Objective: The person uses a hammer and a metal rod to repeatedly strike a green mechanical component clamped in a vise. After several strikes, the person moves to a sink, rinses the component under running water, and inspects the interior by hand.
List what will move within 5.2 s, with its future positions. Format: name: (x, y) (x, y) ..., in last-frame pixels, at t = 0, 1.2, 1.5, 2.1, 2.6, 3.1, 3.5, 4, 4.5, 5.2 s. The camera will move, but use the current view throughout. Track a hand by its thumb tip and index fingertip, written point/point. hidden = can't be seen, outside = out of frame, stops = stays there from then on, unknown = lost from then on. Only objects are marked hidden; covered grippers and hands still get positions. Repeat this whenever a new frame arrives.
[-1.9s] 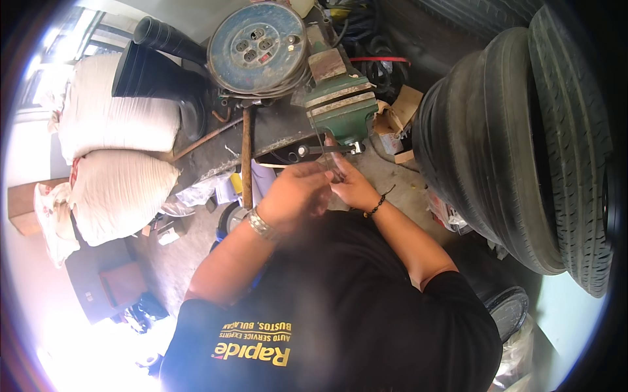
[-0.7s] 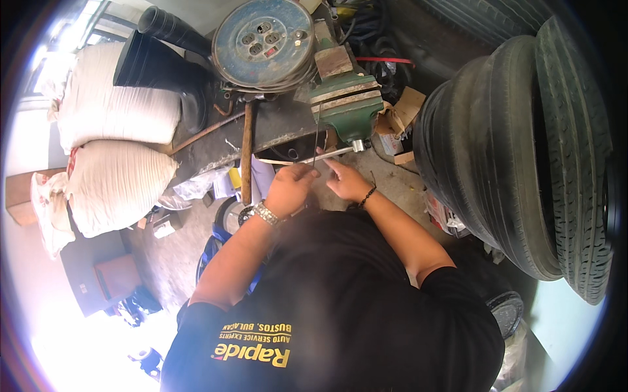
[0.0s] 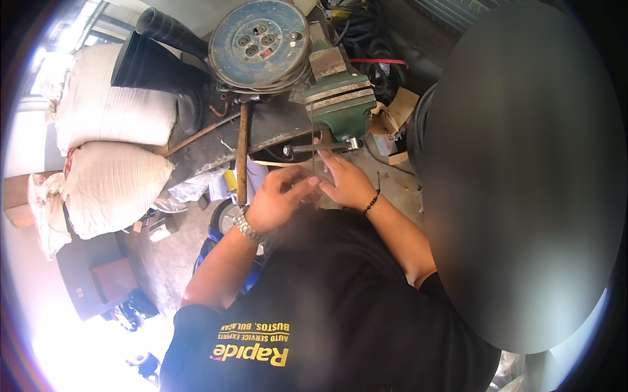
wooden-handled ball-peen hammer: (242, 143) (242, 143) (242, 143) (242, 143) (242, 143) (242, 143) (242, 143) (245, 145) (324, 133) (402, 75)
thin bent metal rod: (313, 152) (273, 145) (286, 132) (305, 127) (321, 123) (243, 157) hidden hidden hidden (315, 45)
left hand: (311, 181)/(318, 182) (304, 171)/(305, 164) (315, 191)/(314, 181) (349, 146)/(333, 140) (352, 205)/(340, 189) (323, 257)/(312, 229) (229, 206)/(215, 191) (138, 190)/(149, 167) (167, 85)/(183, 105) outside/(297, 14)
right hand: (321, 181)/(318, 143) (325, 187)/(328, 161) (318, 167)/(320, 140) (327, 143)/(325, 121) (329, 149)/(332, 134) (314, 153)/(314, 158) (283, 177)/(290, 185) (230, 158)/(234, 166) (310, 209)/(324, 183) (418, 108)/(421, 123)

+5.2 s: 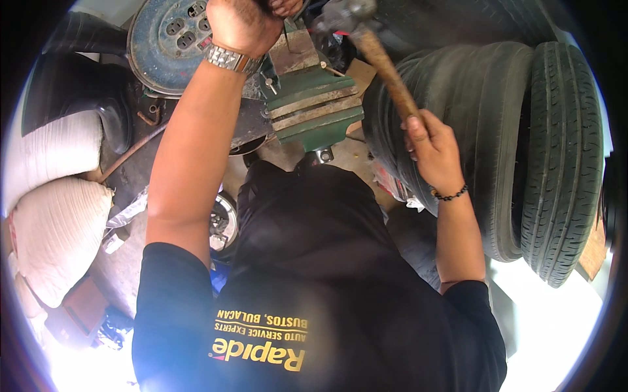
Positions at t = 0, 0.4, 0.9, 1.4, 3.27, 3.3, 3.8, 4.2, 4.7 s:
wooden-handled ball-peen hammer: (385, 69) (396, 49) (409, 51) (389, 60) (376, 63) (382, 57) (438, 36) (375, 70) (391, 56)
left hand: outside outside outside outside outside outside outside/(275, 1) outside outside
right hand: (408, 120)/(405, 131) (418, 100)/(414, 120) (422, 96)/(416, 114) (413, 93)/(423, 114) (405, 102)/(414, 119) (408, 101)/(416, 117) (429, 80)/(428, 102) (396, 112)/(407, 122) (413, 102)/(422, 117)

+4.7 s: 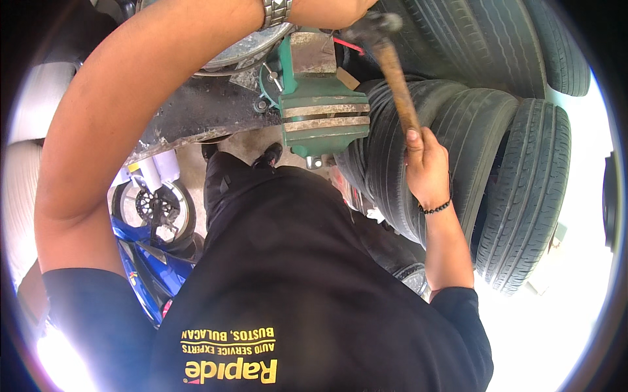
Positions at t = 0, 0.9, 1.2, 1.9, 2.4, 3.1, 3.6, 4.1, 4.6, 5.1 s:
wooden-handled ball-peen hammer: (394, 79) (393, 84) (389, 88) (509, 105) (384, 84) (380, 84) (421, 72) (539, 134) (516, 108) (449, 76)
left hand: (361, 5)/outside (361, 6)/outside outside outside outside outside outside outside outside outside
right hand: (409, 128)/(410, 141) (407, 129)/(403, 144) (409, 123)/(402, 136) (488, 150)/(454, 140) (405, 126)/(412, 140) (407, 128)/(413, 146) (429, 121)/(427, 141) (486, 144)/(463, 142) (460, 126)/(458, 120) (434, 129)/(430, 119)

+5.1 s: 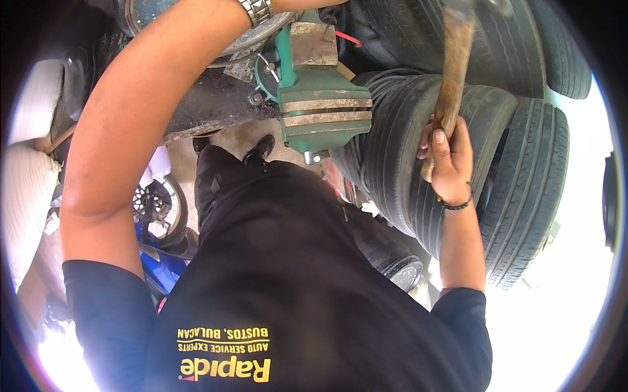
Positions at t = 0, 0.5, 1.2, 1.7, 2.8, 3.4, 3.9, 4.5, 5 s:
wooden-handled ball-peen hammer: (453, 73) (479, 82) (385, 77) (458, 69) (461, 84) (390, 69) (495, 76) (382, 79) (490, 90)
right hand: (436, 126)/(431, 116) (443, 139)/(438, 131) (406, 129)/(418, 135) (447, 134)/(439, 138) (429, 134)/(426, 128) (417, 104)/(413, 127) (486, 119)/(450, 119) (415, 117)/(416, 134) (468, 120)/(442, 124)

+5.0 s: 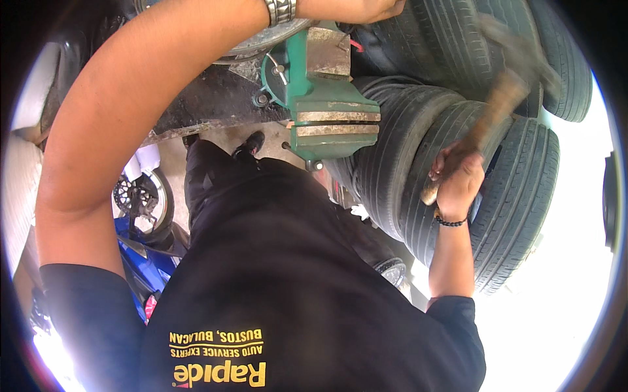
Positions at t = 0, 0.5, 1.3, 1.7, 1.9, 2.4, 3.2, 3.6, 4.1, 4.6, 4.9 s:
wooden-handled ball-peen hammer: (493, 116) (495, 115) (511, 138) (510, 163) (499, 162) (393, 125) (419, 148) (387, 172) (356, 179) (358, 181) (382, 193)
thin bent metal rod: hidden hidden (358, 182) (375, 239) (366, 222) (317, 182) (287, 124) (289, 123) (295, 121) (302, 120) (306, 120)
left hand: (386, 2)/outside outside (265, 28)/(248, 74) (186, 38)/(188, 142) (206, 35)/(211, 121) (283, 182)/(294, 162) (270, 133)/(277, 124) (270, 130)/(276, 118) (278, 130)/(285, 115) (295, 129)/(283, 123) (294, 129)/(285, 126)
right hand: (469, 141)/(443, 142) (477, 164)/(443, 153) (424, 243)/(431, 220) (422, 270)/(429, 250) (418, 267)/(423, 247) (372, 186)/(359, 184) (385, 209)/(378, 196) (373, 227)/(379, 211) (346, 237)/(352, 230) (340, 243)/(343, 240) (347, 259)/(347, 250)

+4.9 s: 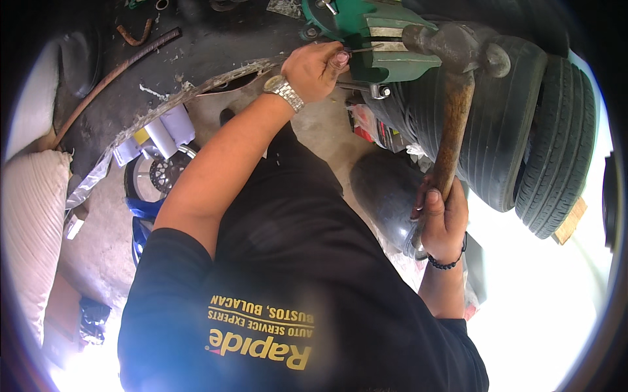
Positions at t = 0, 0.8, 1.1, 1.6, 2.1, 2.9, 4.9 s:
wooden-handled ball-peen hammer: (454, 116) (522, 122) (476, 116) (431, 106) (492, 97) (495, 123) (436, 104)
thin bent metal rod: (361, 49) (359, 51) (355, 35) (356, 39) (360, 46) stops
left hand: (352, 58)/(337, 60) (350, 56)/(340, 58) (348, 43)/(336, 48) (347, 45)/(335, 46) (349, 50)/(338, 50) (350, 49)/(338, 52) (346, 49)/(331, 53)
right hand: (430, 187)/(425, 181) (483, 198)/(467, 180) (458, 191)/(441, 182) (422, 168)/(422, 173) (472, 151)/(464, 161) (457, 194)/(440, 181) (449, 158)/(450, 156)

